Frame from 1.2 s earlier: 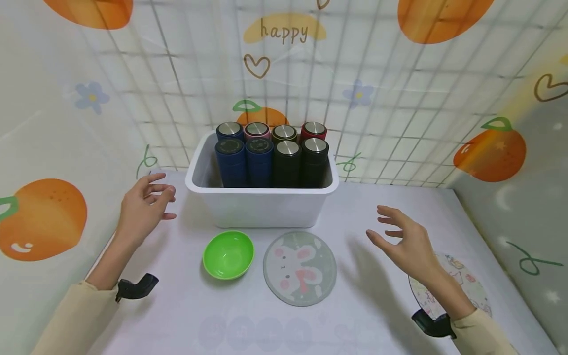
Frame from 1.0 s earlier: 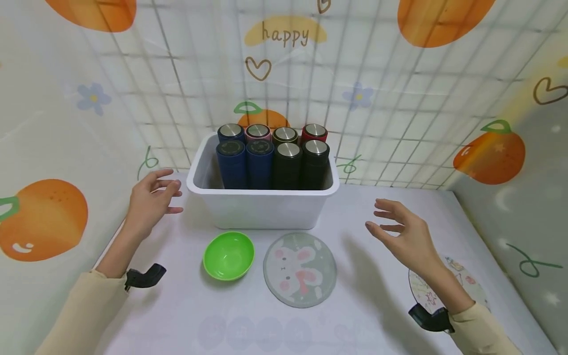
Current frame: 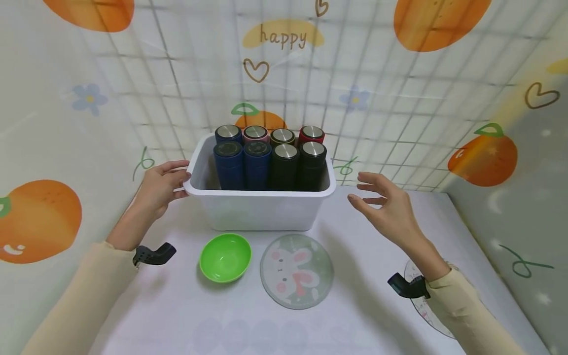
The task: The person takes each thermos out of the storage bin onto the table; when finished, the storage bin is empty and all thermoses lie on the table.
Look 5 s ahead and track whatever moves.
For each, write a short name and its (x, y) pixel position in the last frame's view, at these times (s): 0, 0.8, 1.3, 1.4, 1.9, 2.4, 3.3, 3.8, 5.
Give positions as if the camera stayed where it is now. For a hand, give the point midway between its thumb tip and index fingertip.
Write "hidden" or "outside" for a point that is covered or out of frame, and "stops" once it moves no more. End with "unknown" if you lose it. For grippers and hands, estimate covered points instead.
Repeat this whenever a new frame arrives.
right hand: (352, 187) (339, 167) (330, 159) (329, 159) (323, 156) (313, 151) (308, 153) (308, 157) (312, 154)

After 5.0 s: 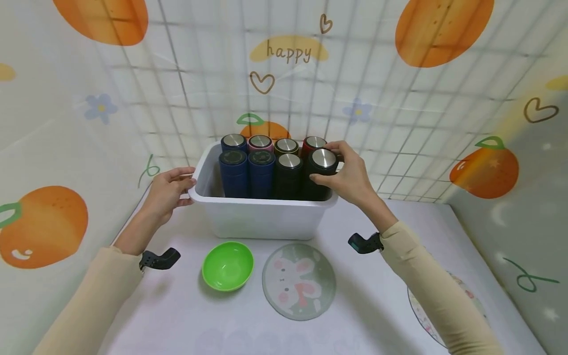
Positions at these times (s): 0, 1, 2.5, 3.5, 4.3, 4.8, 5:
black thermos with steel lid: (319, 176) (325, 165) (354, 130) (399, 136) (390, 159) (377, 170) (374, 173)
right hand: (316, 163) (325, 145) (368, 105) (418, 106) (400, 130) (384, 142) (381, 146)

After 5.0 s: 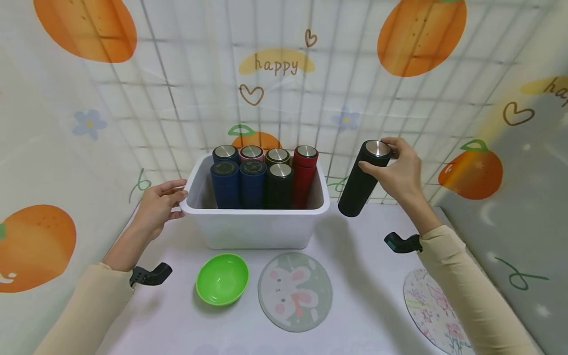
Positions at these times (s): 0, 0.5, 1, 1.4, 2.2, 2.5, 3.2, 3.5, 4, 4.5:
black thermos with steel lid: (363, 178) (356, 180) (351, 182) (350, 184) (347, 188) stops
right hand: (369, 152) (361, 153) (356, 156) (355, 158) (351, 164) (350, 164) (351, 163) (351, 156) (350, 145) (325, 146)

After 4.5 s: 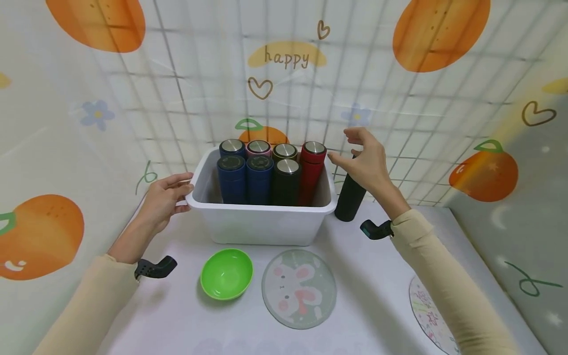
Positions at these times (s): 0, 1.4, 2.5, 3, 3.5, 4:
right hand: (335, 143) (309, 148) (305, 153) (306, 156) (308, 155) (312, 147)

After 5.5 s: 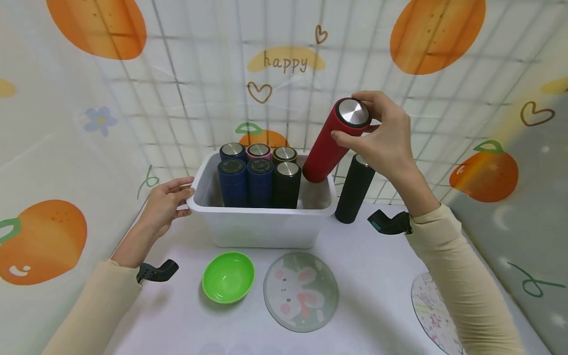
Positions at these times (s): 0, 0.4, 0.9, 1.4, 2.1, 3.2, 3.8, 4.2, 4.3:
red thermos with steel lid: (335, 141) (351, 132) (378, 131) (400, 142) (416, 160) (408, 181) (398, 185) (392, 190) (391, 190)
right hand: (342, 114) (364, 103) (398, 101) (421, 115) (436, 132) (421, 152) (408, 157) (400, 162) (399, 161)

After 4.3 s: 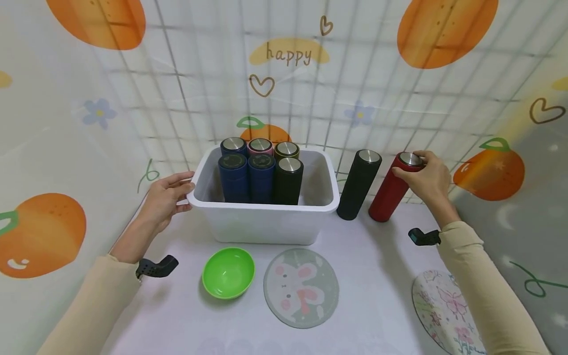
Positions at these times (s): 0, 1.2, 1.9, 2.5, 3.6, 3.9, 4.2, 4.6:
right hand: (403, 159) (414, 153) (394, 149) (352, 164) (311, 172) (301, 172) (294, 171) (290, 171)

